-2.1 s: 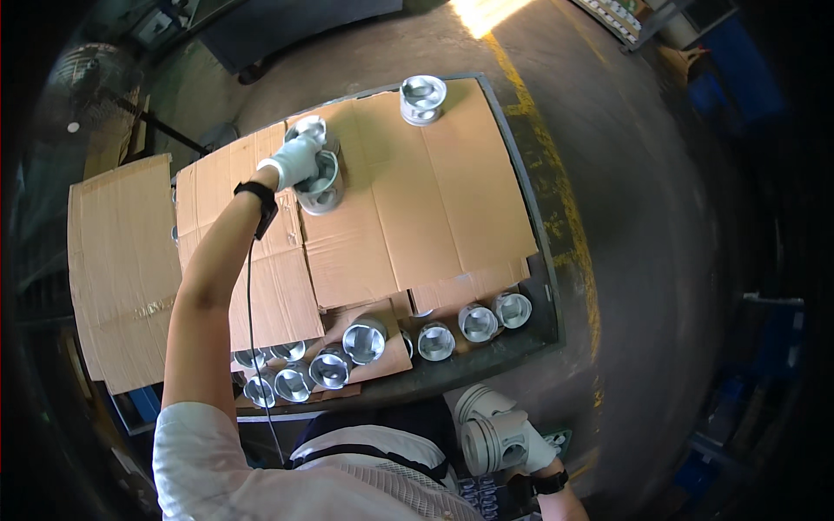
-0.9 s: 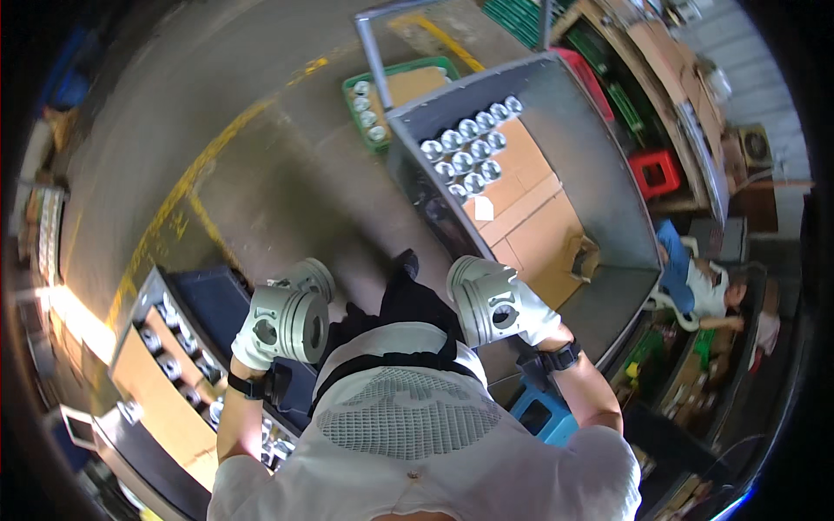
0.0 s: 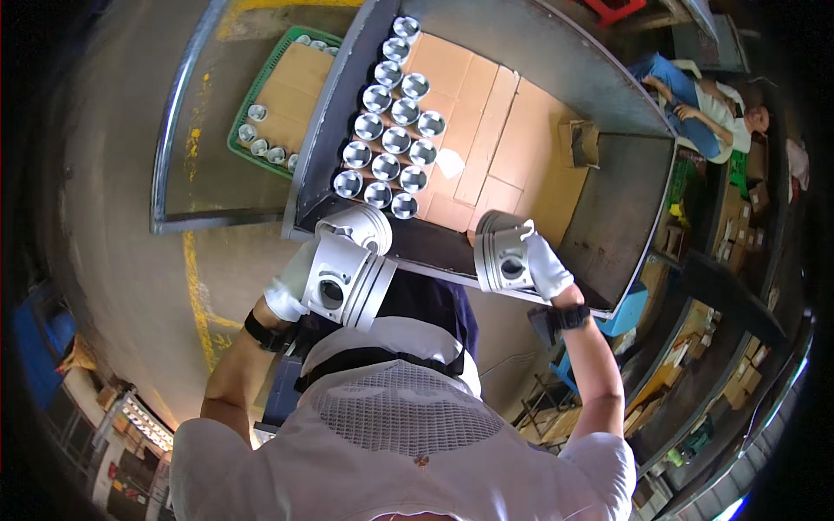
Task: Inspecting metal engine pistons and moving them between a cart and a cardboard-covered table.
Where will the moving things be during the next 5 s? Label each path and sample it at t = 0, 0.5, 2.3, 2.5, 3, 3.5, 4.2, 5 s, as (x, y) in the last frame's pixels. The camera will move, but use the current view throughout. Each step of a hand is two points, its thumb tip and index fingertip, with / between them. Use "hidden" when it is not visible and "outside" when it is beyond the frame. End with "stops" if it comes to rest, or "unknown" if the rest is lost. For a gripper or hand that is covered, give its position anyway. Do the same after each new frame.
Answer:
pair of silver pistons: (502, 253) (483, 140) (424, 57) (436, 51) (434, 52) (428, 55) stops
silver piston: (358, 231) (381, 176) (375, 198) (382, 196) (377, 195) (382, 190) (385, 199) (436, 159)
silver piston: (349, 287) (389, 235) (401, 242) (406, 241) (403, 238) (414, 239) (416, 250) (437, 224)
left hand: (346, 274)/(360, 254) (392, 231)/(396, 219) (398, 233)/(401, 227) (401, 235)/(401, 227) (400, 234)/(399, 224) (402, 239)/(401, 220) (404, 246)/(409, 230) (422, 220)/(421, 208)
right hand: (518, 226)/(496, 233) (502, 138)/(500, 137) (430, 46)/(434, 48) (434, 50)/(435, 48) (436, 60)/(431, 51) (433, 137)/(443, 143) (438, 138)/(442, 141) (445, 161)/(446, 159)

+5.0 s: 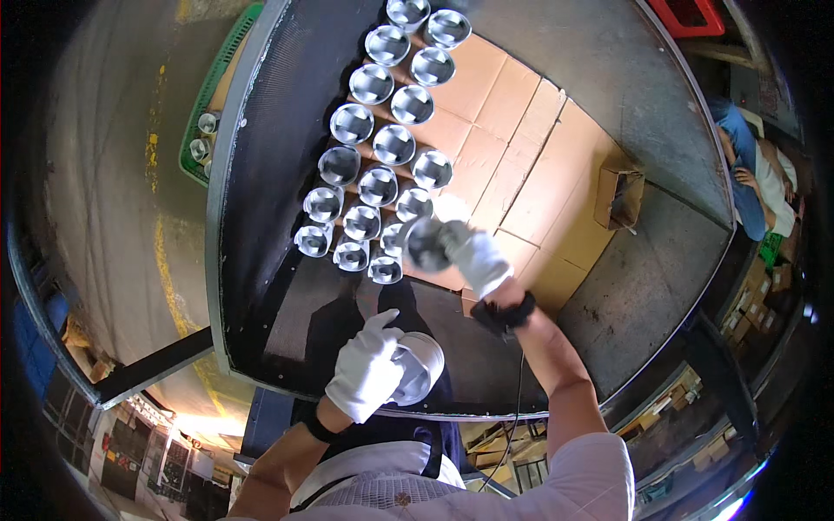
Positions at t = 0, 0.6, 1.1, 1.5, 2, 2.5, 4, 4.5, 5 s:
silver piston: (429, 244) (451, 136) stops
silver piston: (414, 367) (390, 355) (379, 333) (404, 294) (491, 95) (476, 90) stops
left hand: (396, 355)/(396, 341) (373, 354)/(373, 332) (366, 332)/(359, 314) (392, 319)/(376, 291) (376, 337)/(365, 307) (389, 349)/(376, 322) (288, 457)/(278, 440) (330, 507)/(319, 495) outside/(374, 515)
right hand: (442, 240)/(445, 234) (462, 137)/(462, 141) (413, 254)/(421, 244) (421, 289)/(421, 271) (497, 103)/(493, 106) (481, 98)/(478, 102) (426, 409)/(425, 387) (320, 457)/(309, 442) (323, 509)/(314, 500)

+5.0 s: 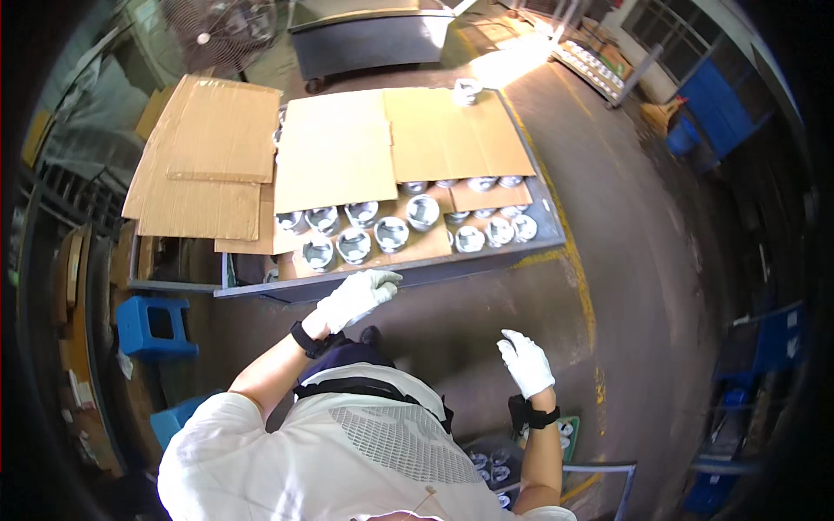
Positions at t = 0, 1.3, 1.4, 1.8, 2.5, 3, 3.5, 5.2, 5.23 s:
silver piston: (465, 92) (474, 97) (468, 98) (492, 148) (471, 459) outside outside outside outside
left hand: (394, 290)/(398, 278) (375, 258)/(372, 260) (376, 257)/(373, 259) (367, 240)/(368, 242) (426, 325)/(432, 325) (504, 434)/(507, 435) (573, 483)/(572, 483) (565, 494)/(561, 482) (566, 493)/(562, 481)
right hand: (504, 344)/(509, 335) (467, 103)/(471, 102) (465, 105)/(470, 103) (494, 162)/(497, 159) (457, 459)/(459, 461) outside outside outside outside

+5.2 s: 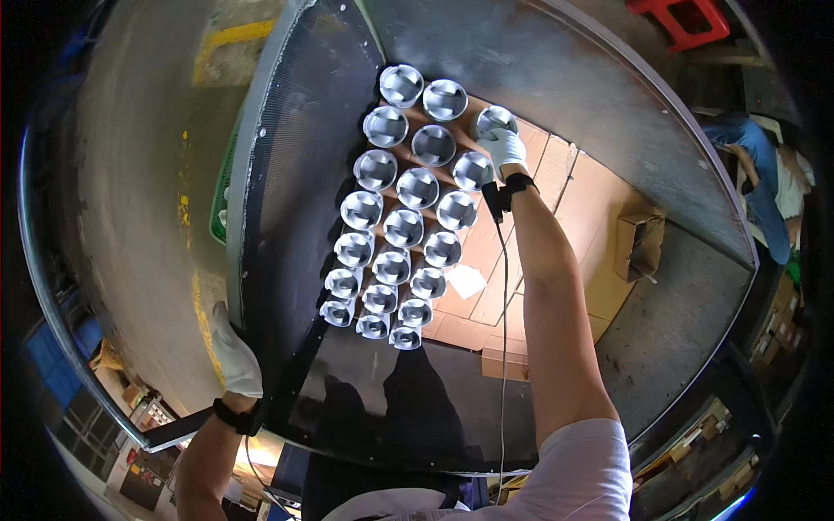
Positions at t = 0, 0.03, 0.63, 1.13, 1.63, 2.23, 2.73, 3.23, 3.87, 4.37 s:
left hand: (214, 309)/(228, 299) (213, 310)/(227, 301) (221, 315)/(229, 305) (223, 307)/(235, 295) (212, 313)/(223, 298) (220, 308)/(220, 292) (231, 305)/(229, 290) (216, 299)/(228, 288) stops
right hand: (476, 139)/(484, 134) (474, 138)/(483, 134) (483, 137)/(487, 125) (490, 174)/(491, 178) (479, 165)/(480, 169) (463, 208)/(466, 212) (479, 202)/(479, 206) (447, 248)/(455, 246) (456, 239)/(457, 241) (452, 243)/(456, 250)

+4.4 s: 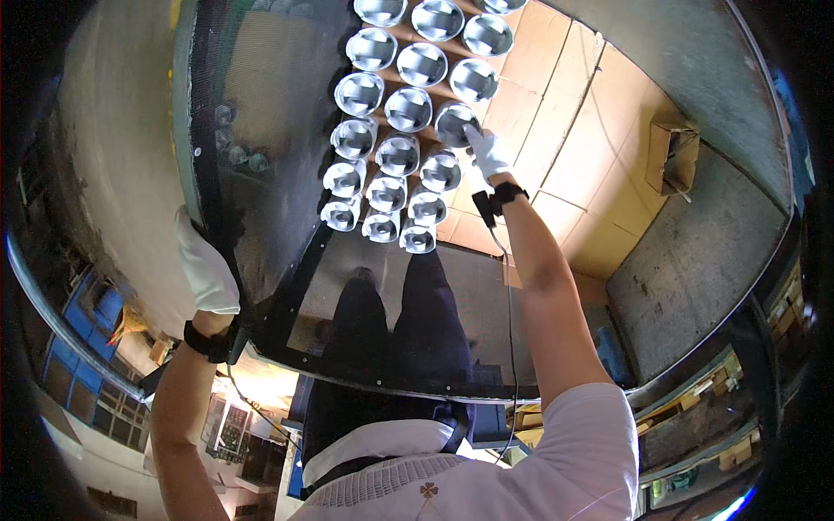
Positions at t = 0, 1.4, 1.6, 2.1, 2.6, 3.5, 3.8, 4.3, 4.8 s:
silver piston: (426, 210) (470, 202) (425, 205) stops
left hand: (186, 212)/(202, 198) (203, 177)/(231, 160) (177, 213)/(203, 192) (183, 203)/(208, 184) (196, 184)/(226, 199) (227, 214)/(248, 202) (235, 246)/(236, 217) (243, 338)/(234, 313) (273, 345)/(274, 334)
right hand: (465, 134)/(470, 143) (471, 194)/(470, 186) (433, 203)/(431, 195) (434, 225)/(441, 230) (437, 295)/(450, 292) (492, 388)/(497, 378) (462, 393)/(462, 384) (471, 382)/(469, 376) (498, 377)/(493, 373)

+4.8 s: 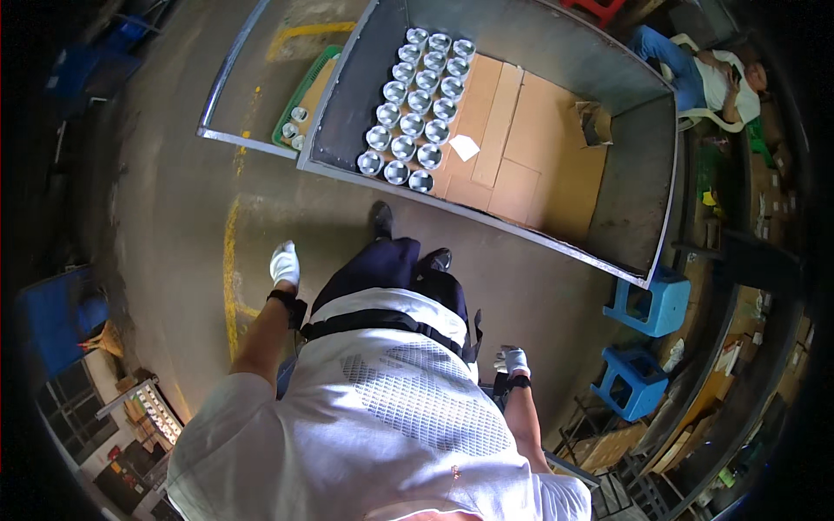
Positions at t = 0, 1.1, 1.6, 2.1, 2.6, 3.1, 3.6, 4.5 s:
creased cardboard sheet: hidden (406, 500) (406, 500) (406, 500) (406, 500) (412, 499) (405, 494) outside
left hand: (288, 240)/(287, 246) (320, 366)/(327, 366) (437, 434)/(442, 425) (471, 482)/(468, 470) (530, 474)/(525, 468) (467, 483)/(463, 478) (458, 487)/(458, 477) (474, 511)/outside
right hand: (502, 348)/(497, 346) (459, 223)/(460, 223) (399, 244)/(400, 241) (368, 347)/(368, 341) (367, 387)/(367, 378) (369, 416)/(366, 409) (367, 384)/(366, 375) (341, 427)/(337, 427)

